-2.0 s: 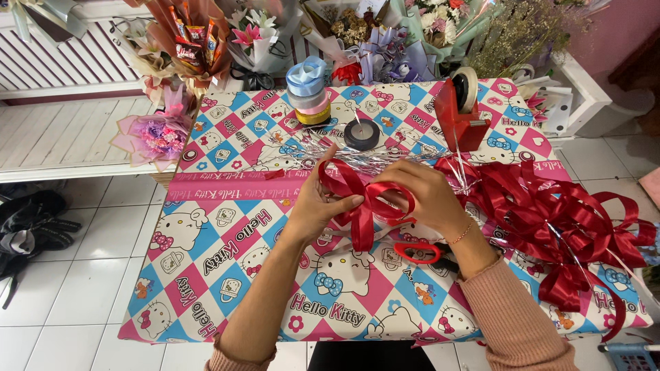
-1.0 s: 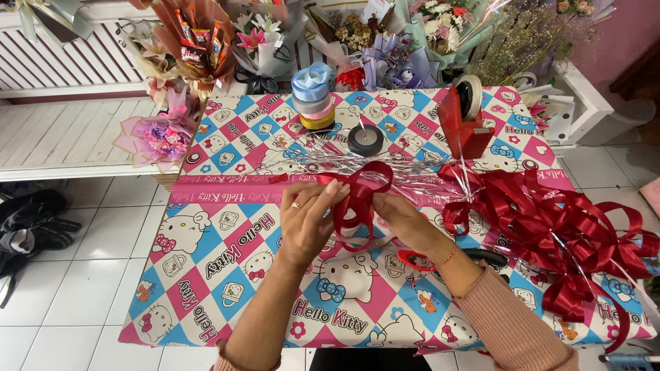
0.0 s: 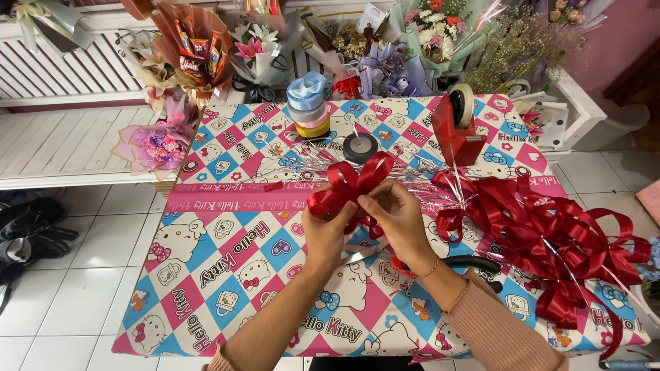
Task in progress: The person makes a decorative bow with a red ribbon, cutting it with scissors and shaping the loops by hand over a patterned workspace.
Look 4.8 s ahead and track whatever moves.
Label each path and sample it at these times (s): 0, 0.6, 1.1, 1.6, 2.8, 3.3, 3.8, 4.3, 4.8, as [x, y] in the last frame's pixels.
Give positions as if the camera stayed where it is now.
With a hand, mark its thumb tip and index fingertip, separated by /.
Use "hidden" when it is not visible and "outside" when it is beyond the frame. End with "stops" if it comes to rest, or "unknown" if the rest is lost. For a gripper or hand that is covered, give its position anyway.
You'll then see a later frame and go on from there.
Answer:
red satin ribbon bow: [351, 189] [349, 187] [346, 189] [324, 177] [351, 188] [369, 201] [341, 181] [335, 180] [341, 181]
left hand: [359, 203]/[338, 181] [358, 196]/[344, 175] [351, 191]/[338, 174] [335, 184]/[316, 174] [364, 198]/[347, 188] [383, 211]/[370, 196] [359, 187]/[346, 180] [347, 187]/[329, 180] [349, 187]/[332, 178]
right hand: [362, 198]/[366, 196] [370, 192]/[376, 186] [364, 198]/[352, 179] [357, 209]/[350, 209] [362, 192]/[362, 177] [378, 192]/[376, 184] [396, 171]/[396, 163] [338, 215]/[338, 200] [348, 194]/[343, 187]

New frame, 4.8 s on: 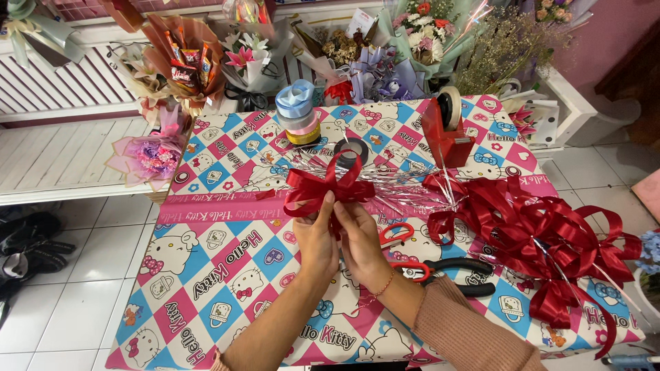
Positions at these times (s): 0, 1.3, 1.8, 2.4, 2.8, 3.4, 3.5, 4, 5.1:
red satin ribbon bow: [330, 188] [344, 199] stops
left hand: [338, 194]/[322, 186] [345, 204]/[324, 180] [341, 199]/[319, 178] [345, 202]/[319, 178] [341, 203]/[314, 176] [343, 203]/[313, 175] [346, 205]/[316, 177] [341, 206]/[306, 175] [345, 209]/[312, 164]
right hand: [337, 201]/[332, 194] [346, 203]/[346, 194] [346, 197]/[350, 189] [347, 196]/[350, 190] [349, 200]/[346, 197] [349, 203]/[354, 201] [352, 203]/[355, 201] [349, 203]/[350, 203] [347, 206]/[348, 206]

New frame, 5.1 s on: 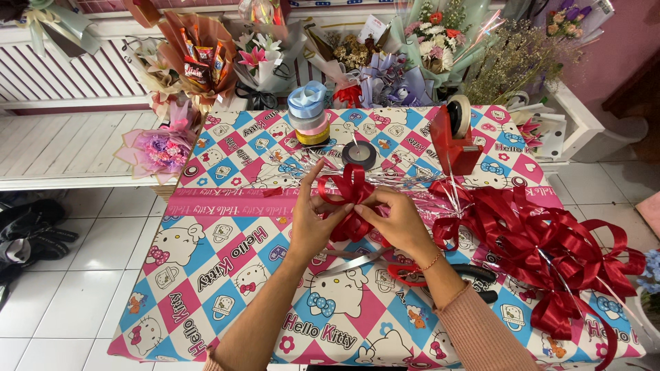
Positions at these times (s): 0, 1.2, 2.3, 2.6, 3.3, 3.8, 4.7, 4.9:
red satin ribbon bow: [351, 201] [366, 212] [365, 212] [351, 203] [341, 198] stops
left hand: [353, 210]/[322, 163] [370, 224]/[353, 177] [370, 223]/[350, 184] [355, 211]/[332, 176] [347, 201]/[317, 170] [353, 207]/[327, 164] [347, 205]/[319, 163] [346, 206]/[318, 162]
right hand: [355, 207]/[356, 207] [365, 194]/[366, 192] [367, 189]/[370, 191] [388, 174]/[377, 189] [350, 216]/[355, 214] [353, 203]/[350, 198] [353, 202]/[356, 197] [354, 201]/[357, 201]

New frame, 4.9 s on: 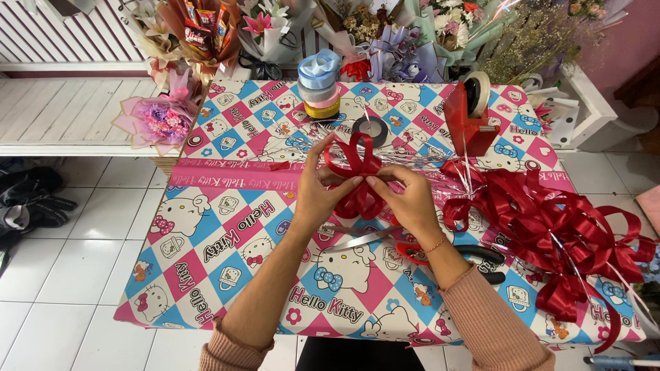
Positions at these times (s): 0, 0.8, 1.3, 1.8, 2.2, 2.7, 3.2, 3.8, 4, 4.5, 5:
red satin ribbon bow: [359, 175] [360, 177] [362, 179] [368, 183] [371, 176] [371, 176] [370, 175] [372, 174] [372, 174] [367, 170] [363, 175]
left hand: [360, 183]/[331, 135] [361, 185]/[333, 139] [365, 189]/[333, 140] [369, 189]/[332, 132] [370, 187]/[322, 143] [371, 185]/[331, 152] [366, 186]/[329, 143] [367, 186]/[316, 140] [366, 185]/[322, 141] [357, 182]/[332, 143] [350, 183]/[327, 133]
right hand: [368, 178]/[369, 178] [369, 182]/[372, 182] [371, 185]/[373, 186] [371, 187]/[372, 192] [374, 185]/[381, 188] [375, 182]/[380, 186] [372, 184]/[376, 190] [374, 181]/[376, 186] [371, 183]/[375, 187] [376, 182]/[364, 181] [377, 185]/[359, 185]

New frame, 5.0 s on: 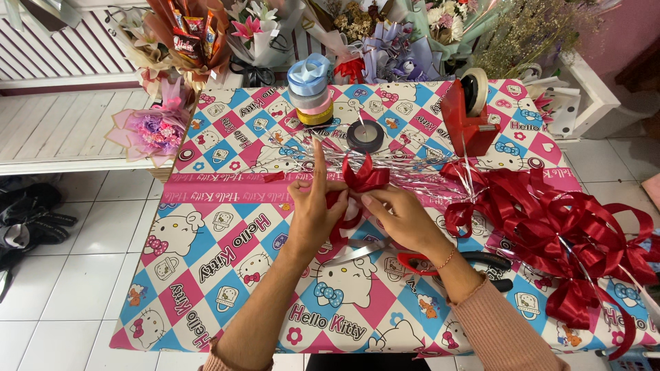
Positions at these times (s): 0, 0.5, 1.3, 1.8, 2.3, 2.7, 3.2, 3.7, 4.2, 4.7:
red satin ribbon bow: [358, 188] [376, 211] [281, 160] [294, 184] [337, 206] [345, 209] [360, 213] [325, 180] [329, 183] [321, 177]
silver twist tie: hidden hidden hidden [357, 129] [342, 168] [343, 176] [327, 193] [305, 219] [320, 216] [322, 213]
left hand: [345, 196]/[317, 146] [360, 207]/[364, 174] [264, 160]/[236, 143] [280, 174]/[249, 136] [325, 194]/[315, 174] [336, 203]/[336, 152] [345, 205]/[346, 155] [311, 181]/[255, 138] [313, 179]/[264, 137] [306, 181]/[249, 138]
right hand: [372, 197]/[354, 196] [376, 191]/[382, 197] [360, 151]/[361, 149] [379, 140]/[376, 140] [363, 172]/[361, 179] [353, 175]/[352, 180] [348, 163]/[349, 166] [337, 237]/[344, 244] [339, 236]/[350, 242] [342, 237]/[352, 242]

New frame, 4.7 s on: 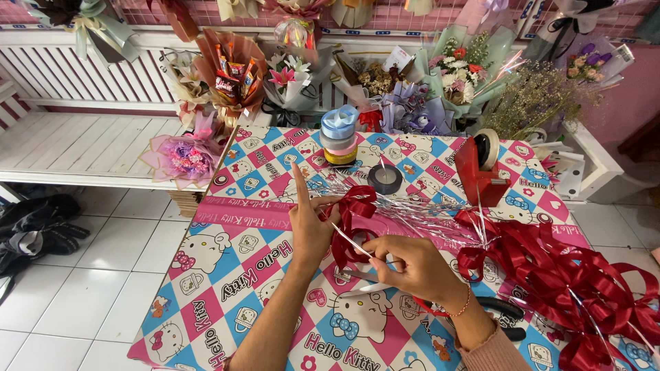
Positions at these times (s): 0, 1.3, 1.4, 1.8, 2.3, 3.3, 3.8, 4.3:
red satin ribbon bow: [351, 209] [348, 205] [351, 209] [371, 219] [371, 218] [377, 214] [378, 227] [374, 224]
silver twist tie: [352, 241] [360, 219] [359, 222] [365, 227] [360, 221] [369, 227] hidden hidden
left hand: [336, 211]/[292, 169] [331, 210]/[295, 164] [334, 211]/[303, 166] [357, 223]/[338, 175] [357, 225]/[323, 168] [355, 219]/[316, 172] [366, 234]/[344, 182] [363, 239]/[354, 192]
right hand: [372, 264]/[379, 270] [389, 243]/[396, 251] [388, 243]/[390, 251] [368, 229]/[372, 225] [369, 232]/[367, 227] [360, 235]/[360, 210] [378, 237]/[373, 224] [386, 236]/[375, 225]

